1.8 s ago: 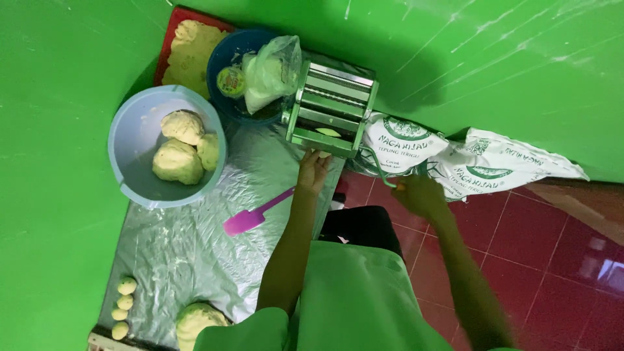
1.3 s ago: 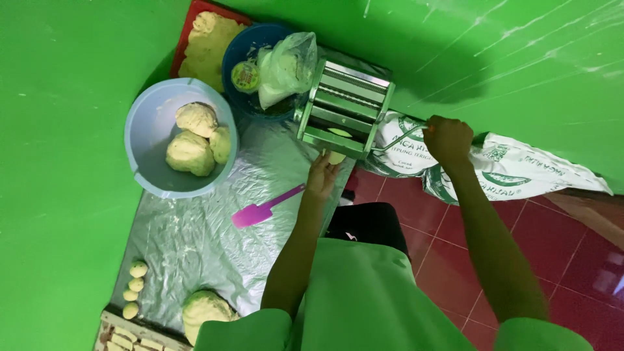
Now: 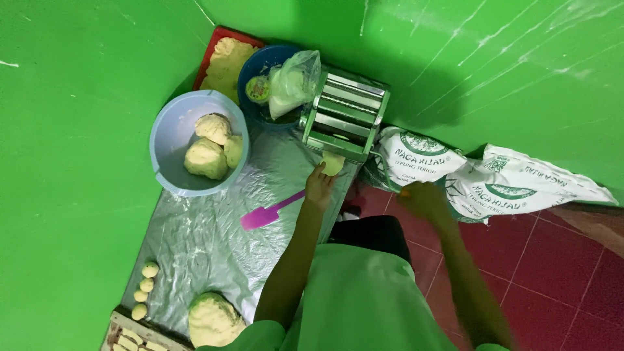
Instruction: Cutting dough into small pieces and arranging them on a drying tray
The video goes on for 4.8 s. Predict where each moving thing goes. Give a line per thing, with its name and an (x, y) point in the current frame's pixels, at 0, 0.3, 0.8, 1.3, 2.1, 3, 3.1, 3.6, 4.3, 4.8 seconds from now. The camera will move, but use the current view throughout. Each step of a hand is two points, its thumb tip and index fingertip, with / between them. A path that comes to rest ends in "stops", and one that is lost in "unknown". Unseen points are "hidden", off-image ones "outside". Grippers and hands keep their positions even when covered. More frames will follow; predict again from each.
purple plastic spatula: (271, 211) (271, 211) (271, 211) (271, 211) (271, 211) (282, 306) (280, 309) (288, 305) (289, 329) (295, 324)
pasta machine crank with orange grip: (409, 195) (428, 140) (410, 151) (417, 252) stops
flat oval dough sheet: (332, 163) (331, 169) (329, 175) (323, 209) (318, 336) (284, 350) (284, 349) (285, 326) stops
left hand: (324, 162)/(325, 160) (322, 169)/(324, 166) (318, 179)/(320, 178) (317, 217)/(316, 214) outside outside outside (320, 321)/(305, 312) (330, 317)/(310, 307) (330, 324)/(311, 312)
right hand: (400, 193)/(405, 193) (418, 144)/(422, 142) (398, 157)/(408, 154) (380, 211)/(370, 213) (310, 313)/(310, 312) (299, 282)/(293, 276) (306, 282)/(296, 274) (317, 278)/(312, 268) (327, 295)/(322, 289) (329, 298)/(324, 288)

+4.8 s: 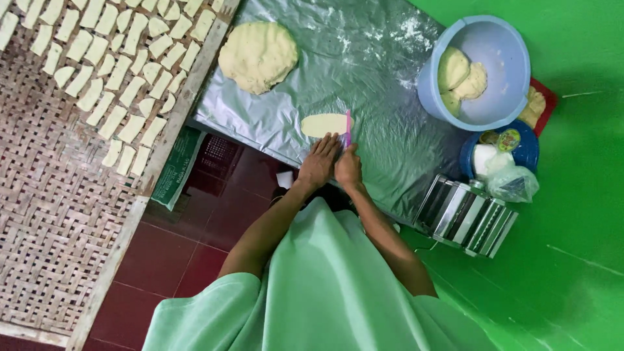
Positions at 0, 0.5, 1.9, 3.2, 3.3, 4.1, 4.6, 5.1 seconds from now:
purple plastic spatula: (348, 139) (353, 133) (349, 130) (352, 126) (352, 125) (351, 136) (350, 157) (348, 139)
left hand: (332, 163)/(339, 143) (326, 164)/(335, 146) (337, 155)/(341, 138) (326, 146)/(324, 120) (326, 148)/(323, 122) (325, 155)/(322, 125) stops
right hand: (345, 156)/(351, 149) (350, 145)/(353, 145) (347, 141)/(349, 141) (348, 139)/(352, 137) (349, 137)/(352, 136) (347, 153)/(351, 149) (346, 172)/(351, 168) (343, 152)/(346, 150)

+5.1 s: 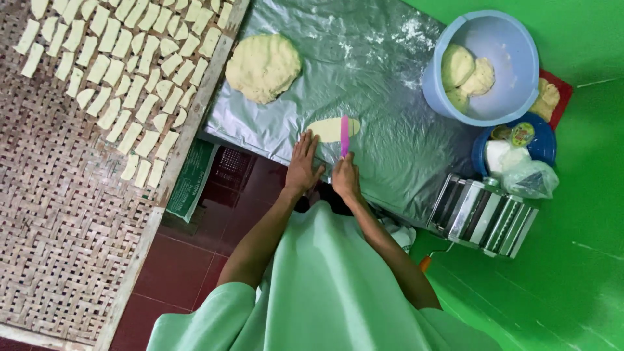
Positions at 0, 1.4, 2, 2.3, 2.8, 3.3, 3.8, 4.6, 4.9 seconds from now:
purple plastic spatula: (345, 146) (344, 144) (344, 153) (342, 134) (345, 162) (342, 147) (340, 144) (339, 146) (341, 137)
left hand: (324, 167)/(317, 134) (324, 153)/(331, 138) (327, 155)/(331, 137) (325, 158)/(330, 140) (325, 158)/(331, 139) (318, 148)/(331, 134) (336, 153)/(337, 136) (317, 145)/(326, 136) (316, 146)/(319, 133)
right hand: (341, 159)/(344, 157) (340, 163)/(347, 154) (339, 172)/(346, 161) (336, 155)/(344, 145) (341, 179)/(348, 168) (340, 164)/(344, 159) (339, 163)/(343, 150) (331, 168)/(344, 152) (330, 156)/(342, 145)

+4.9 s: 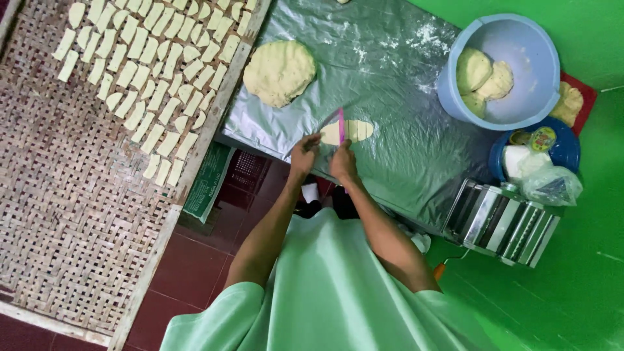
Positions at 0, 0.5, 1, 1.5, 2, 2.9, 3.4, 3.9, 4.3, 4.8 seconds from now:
purple plastic spatula: (342, 138) (338, 140) (337, 160) (327, 147) (324, 149) (326, 144) (325, 149) (325, 166) (372, 160) (396, 162)
left hand: (317, 148)/(320, 135) (312, 143)/(311, 128) (316, 146)/(312, 126) (315, 152)/(319, 128) (318, 156)/(324, 134) (319, 154)/(323, 137) (315, 153)/(321, 134) (311, 147)/(308, 129) (312, 145)/(309, 127) (317, 143)/(316, 129)
right hand: (332, 158)/(344, 147) (331, 160)/(342, 148) (333, 179)/(339, 169) (324, 165)/(329, 156) (320, 172)/(329, 155) (320, 164)/(330, 151) (319, 169)/(330, 155) (321, 180)/(328, 172) (368, 170)/(370, 174) (391, 175)/(399, 170)

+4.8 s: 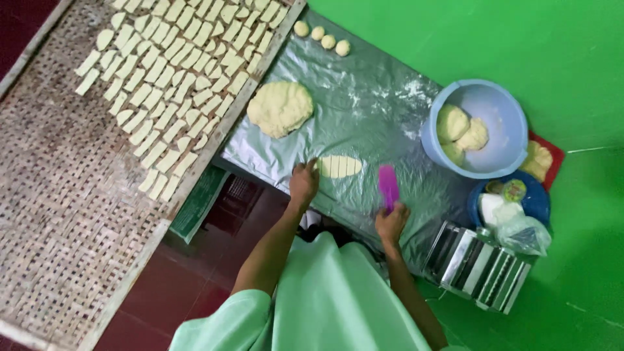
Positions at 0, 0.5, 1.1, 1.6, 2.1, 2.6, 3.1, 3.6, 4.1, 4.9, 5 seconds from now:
purple plastic spatula: (389, 195) (403, 187) (413, 180) stops
small rounded dough end piece: hidden hidden hidden hidden (333, 165) (330, 179) (328, 199) (334, 202) (337, 205) (329, 212) (326, 212)
small rectangular dough strip: (327, 167) (327, 167) (327, 167) (327, 167) (327, 167) (345, 169) (351, 174) (341, 186) (336, 190) (326, 201) (323, 201)
small rectangular dough strip: (334, 167) (334, 167) (334, 167) (334, 167) (334, 167) (334, 167) (334, 167) (334, 167) (345, 168) (364, 171) (362, 169)
left hand: (316, 171)/(316, 159) (331, 169)/(329, 162) (335, 167)/(332, 164) (339, 165)/(338, 163) (336, 164)/(334, 161) (326, 172)/(324, 168) (327, 186)/(326, 182) (341, 192)/(335, 181) (339, 191)/(341, 191) (328, 195)/(329, 196) (326, 197)/(328, 199)
right hand: (384, 207)/(392, 203) (387, 188)/(395, 177) (380, 187)/(381, 178) (377, 193)/(375, 185) (374, 191)/(372, 184) (356, 159)/(351, 152) (354, 162)/(351, 156) (347, 179)/(341, 165) (350, 173)/(346, 163) (366, 163)/(360, 155) (365, 162)/(358, 155)

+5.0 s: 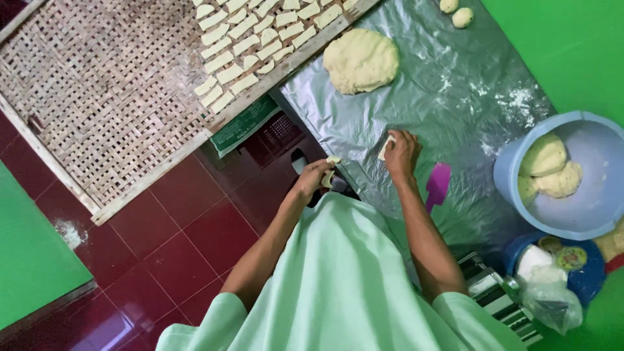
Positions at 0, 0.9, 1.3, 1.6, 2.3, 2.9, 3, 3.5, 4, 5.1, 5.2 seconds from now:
small rounded dough end piece: (328, 178) (295, 151) (228, 104) hidden hidden hidden hidden hidden hidden hidden hidden
small rectangular dough strip: (333, 159) (296, 121) (220, 64) (153, 30) outside outside outside outside outside outside outside
small rectangular dough strip: (386, 147) (330, 115) (210, 56) (137, 15) outside outside outside outside stops
left hand: (334, 165)/(335, 165) (299, 128)/(300, 119) (223, 79)/(220, 67) (161, 41)/(157, 33) outside outside outside outside outside outside outside
right hand: (391, 145)/(388, 135) (337, 110)/(332, 95) (212, 47)/(205, 30) (134, 5)/outside outside outside outside outside outside outside outside

